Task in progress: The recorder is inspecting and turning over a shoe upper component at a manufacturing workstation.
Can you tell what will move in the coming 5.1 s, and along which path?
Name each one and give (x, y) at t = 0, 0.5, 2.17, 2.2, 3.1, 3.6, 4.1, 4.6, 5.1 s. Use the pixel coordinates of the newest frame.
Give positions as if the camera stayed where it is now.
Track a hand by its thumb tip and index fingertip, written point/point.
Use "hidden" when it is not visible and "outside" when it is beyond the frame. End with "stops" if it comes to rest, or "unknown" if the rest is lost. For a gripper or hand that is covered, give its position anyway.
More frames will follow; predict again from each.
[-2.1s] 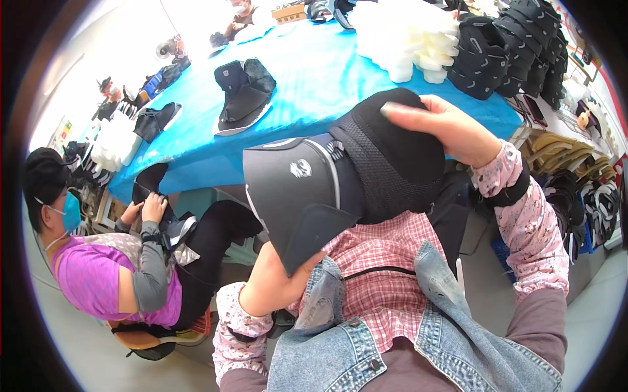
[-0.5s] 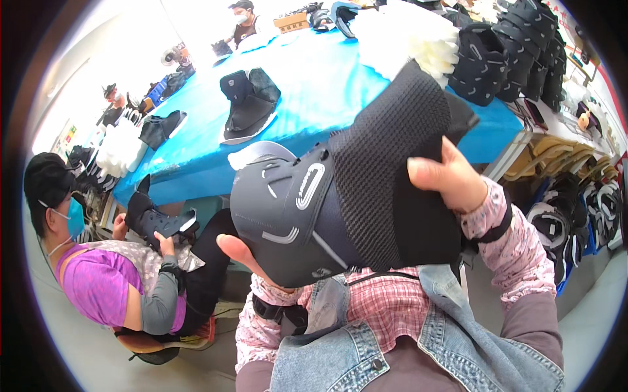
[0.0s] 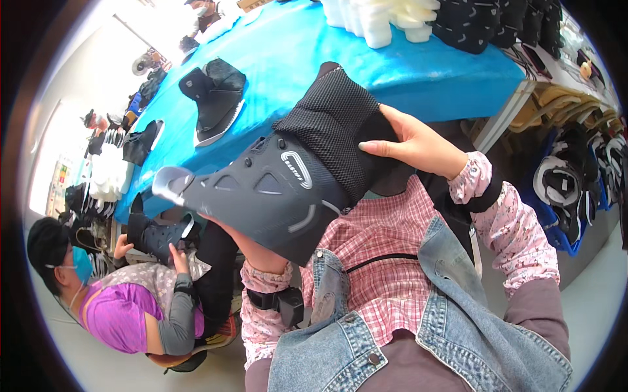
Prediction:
dark gray shoe upper with black mesh lining: (294, 176) (305, 195) (339, 143) (337, 143) (355, 136) (348, 141) (347, 143) (340, 146) (348, 145)
right hand: (364, 133)/(358, 104) (365, 151)/(346, 139) (386, 128)/(374, 127) (383, 130)/(371, 128) (394, 113)/(392, 122) (383, 107)/(385, 116) (373, 112)/(374, 121) (374, 105)/(373, 116) (383, 106)/(381, 114)

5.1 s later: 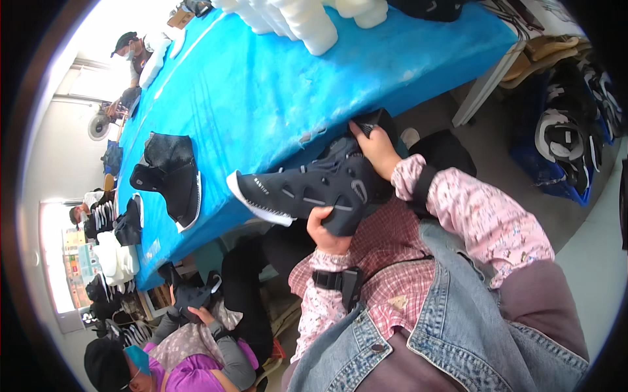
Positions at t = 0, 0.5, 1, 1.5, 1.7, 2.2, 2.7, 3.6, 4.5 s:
dark gray shoe upper with black mesh lining: (324, 184) (322, 183) (324, 180) (322, 178) (319, 182) (323, 186) (331, 186) (344, 183) (347, 178)
right hand: (350, 121)/(351, 126) (353, 125)/(352, 132) (366, 138)/(355, 116) (364, 138)/(355, 114) (354, 124)/(353, 133) (351, 139)/(353, 139) (349, 147)/(354, 137) (395, 119)/(383, 129) (405, 114)/(406, 120)

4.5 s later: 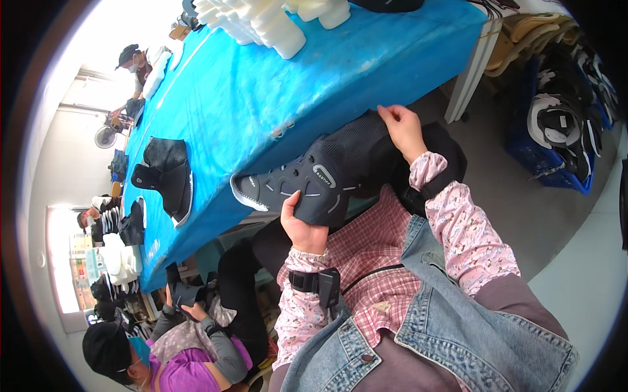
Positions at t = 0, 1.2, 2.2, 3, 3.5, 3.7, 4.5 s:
dark gray shoe upper with black mesh lining: (324, 171) (318, 180) (329, 179) (309, 179) (317, 178) (316, 179) (322, 187)
left hand: (293, 192)/(305, 176) (273, 171)/(300, 155) (285, 174)/(307, 158) (316, 186)/(323, 173) (299, 174)/(312, 162) (296, 180)/(308, 166) (295, 184)/(309, 169)
right hand: (379, 108)/(382, 115) (311, 132)/(315, 122) (331, 118)/(333, 117) (340, 126)/(347, 139) (328, 118)/(334, 120) (326, 123)/(325, 133) (331, 141)/(332, 136)

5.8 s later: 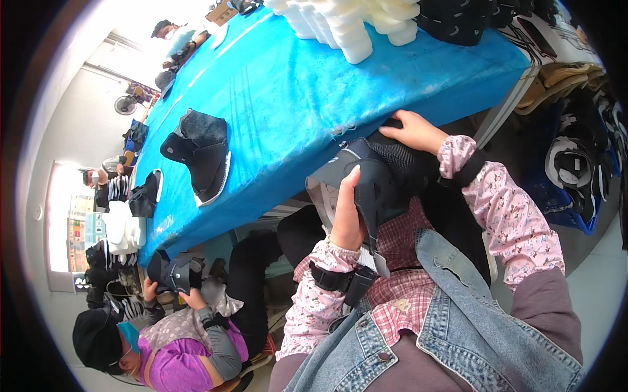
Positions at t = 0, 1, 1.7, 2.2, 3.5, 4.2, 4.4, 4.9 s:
dark gray shoe upper with black mesh lining: (371, 181) (366, 191) (371, 186) (378, 184) (377, 184) (380, 184) (388, 179) (375, 186)
left hand: (350, 166)/(373, 162) (328, 170)/(348, 161) (331, 168)/(358, 158) (336, 165)/(361, 157) (332, 171)/(362, 158) (335, 174)/(365, 161) unknown
right hand: (380, 127)/(384, 113) (360, 138)/(368, 137) (365, 124)/(362, 123) (364, 132)/(374, 123) (364, 130)/(371, 129) (368, 131)/(374, 129) (372, 130)/(379, 128) unknown

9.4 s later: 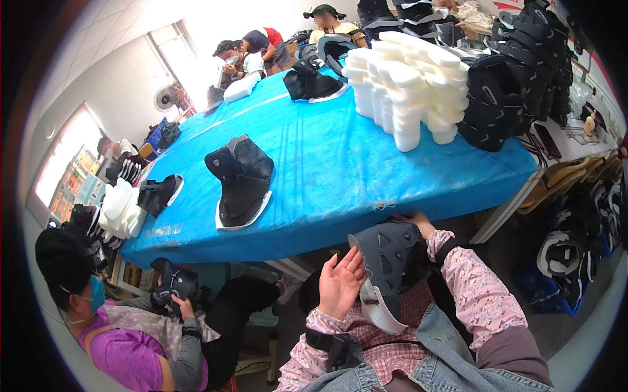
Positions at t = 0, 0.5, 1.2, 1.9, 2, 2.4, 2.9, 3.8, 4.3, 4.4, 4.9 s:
dark gray shoe upper with black mesh lining: (391, 260) (390, 260) (386, 258) (392, 247) (396, 245) (399, 253) (396, 263) (386, 266) (385, 265) (379, 265) (385, 269)
left hand: (336, 254)/(360, 244) (339, 255)/(359, 245) (341, 259)/(354, 247) (356, 252)/(368, 241) (367, 241)/(386, 236) (360, 239)/(391, 235) (372, 239)/(394, 235) (360, 238)/(386, 235) (364, 242)/(385, 237) stops
right hand: (394, 214)/(398, 213) (394, 214)/(398, 213) (402, 213)/(409, 209) (415, 212)/(416, 211) (418, 214)/(416, 214) (415, 205)/(412, 203) (400, 231)/(391, 240) (383, 219)/(390, 216) (394, 212)/(399, 216) (389, 216)/(397, 217) (388, 217)/(395, 219)

